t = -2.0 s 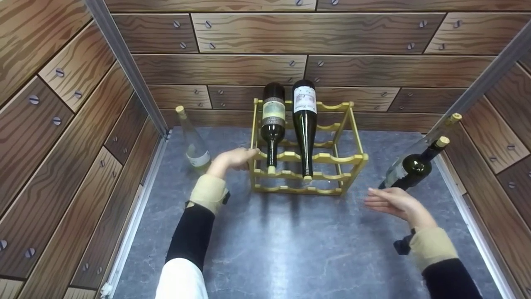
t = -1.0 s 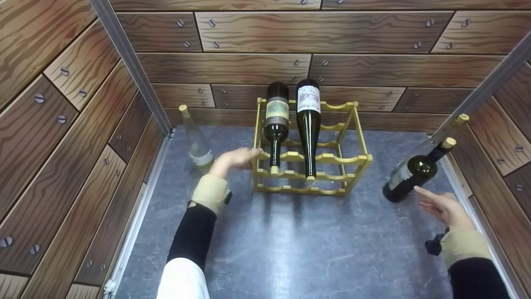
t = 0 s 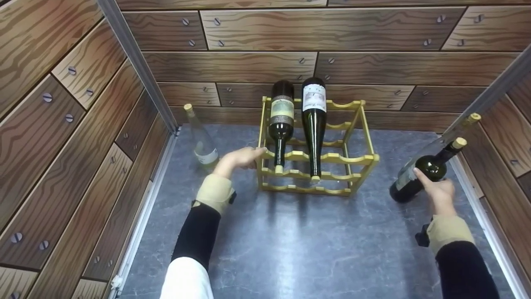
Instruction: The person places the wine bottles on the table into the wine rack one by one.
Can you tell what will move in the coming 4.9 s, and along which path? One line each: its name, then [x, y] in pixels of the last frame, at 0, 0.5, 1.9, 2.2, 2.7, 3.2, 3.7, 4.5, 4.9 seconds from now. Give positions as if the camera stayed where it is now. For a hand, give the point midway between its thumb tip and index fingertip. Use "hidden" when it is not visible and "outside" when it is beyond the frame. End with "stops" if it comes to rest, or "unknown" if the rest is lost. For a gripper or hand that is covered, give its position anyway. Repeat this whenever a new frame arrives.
dark green wine bottle with white and blue-grey label: [423, 172] [423, 172] [424, 176] [424, 176] [425, 177] [421, 171] [415, 165] [406, 151] [405, 143]
right hand: [433, 177] [430, 172] [426, 173] [427, 175] [427, 176] [423, 171] [418, 166] [408, 152] [407, 145]

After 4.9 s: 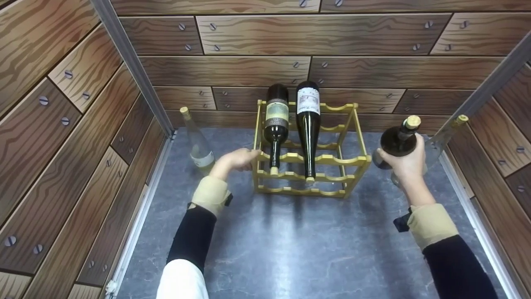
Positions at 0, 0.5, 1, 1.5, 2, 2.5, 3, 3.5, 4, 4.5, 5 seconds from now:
dark green wine bottle with white and blue-grey label: [397, 145] [388, 141] [376, 143] [372, 145] [368, 144] [359, 143] [357, 145] [354, 145] [353, 148] [350, 150] [346, 151]
left hand: [266, 160] [267, 159] [263, 161] [273, 142] [312, 150] [327, 171] [332, 183] [332, 192] [339, 194] [338, 198] [336, 200]
right hand: [398, 146] [386, 142] [373, 146] [368, 149] [360, 153] [352, 152] [350, 155] [348, 157] [348, 160] [346, 161] [343, 163]

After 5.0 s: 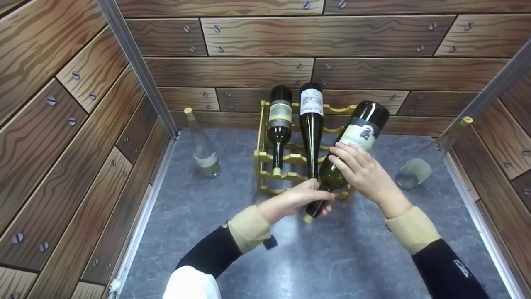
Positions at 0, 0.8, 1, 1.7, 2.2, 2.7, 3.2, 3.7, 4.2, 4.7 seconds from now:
dark green wine bottle with white and blue-grey label: [349, 152] [348, 154] [348, 154] [349, 152] [348, 148] [344, 141] [340, 137] [337, 131] stops
left hand: [339, 201] [338, 201] [338, 201] [338, 198] [338, 195] [335, 190] [332, 185] [330, 181] [336, 178] [343, 170]
right hand: [346, 164] [344, 165] [345, 165] [346, 162] [348, 157] [367, 144] [387, 133] [381, 145] [372, 162] [371, 167]

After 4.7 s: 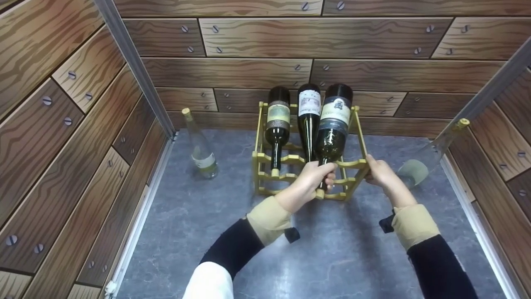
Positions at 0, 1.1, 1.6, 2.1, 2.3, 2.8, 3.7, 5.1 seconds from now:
left hand: [341, 171] [356, 170] [357, 167] [357, 165] [357, 165] [363, 170] [368, 182] [367, 177]

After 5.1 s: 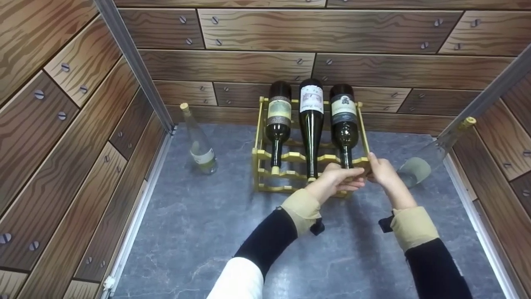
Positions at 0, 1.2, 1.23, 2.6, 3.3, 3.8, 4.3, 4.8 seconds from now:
left hand: [368, 176] [365, 178] [365, 178] [366, 175] [368, 186] [341, 203] [281, 199] [247, 193]

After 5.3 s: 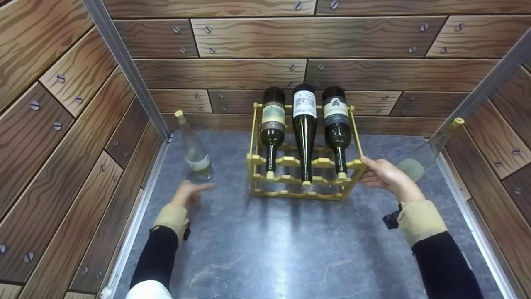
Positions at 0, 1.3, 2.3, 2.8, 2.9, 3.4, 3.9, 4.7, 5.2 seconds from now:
left hand: [216, 190] [197, 160] [200, 158] [207, 157] [206, 156] [206, 154] [211, 158] stops

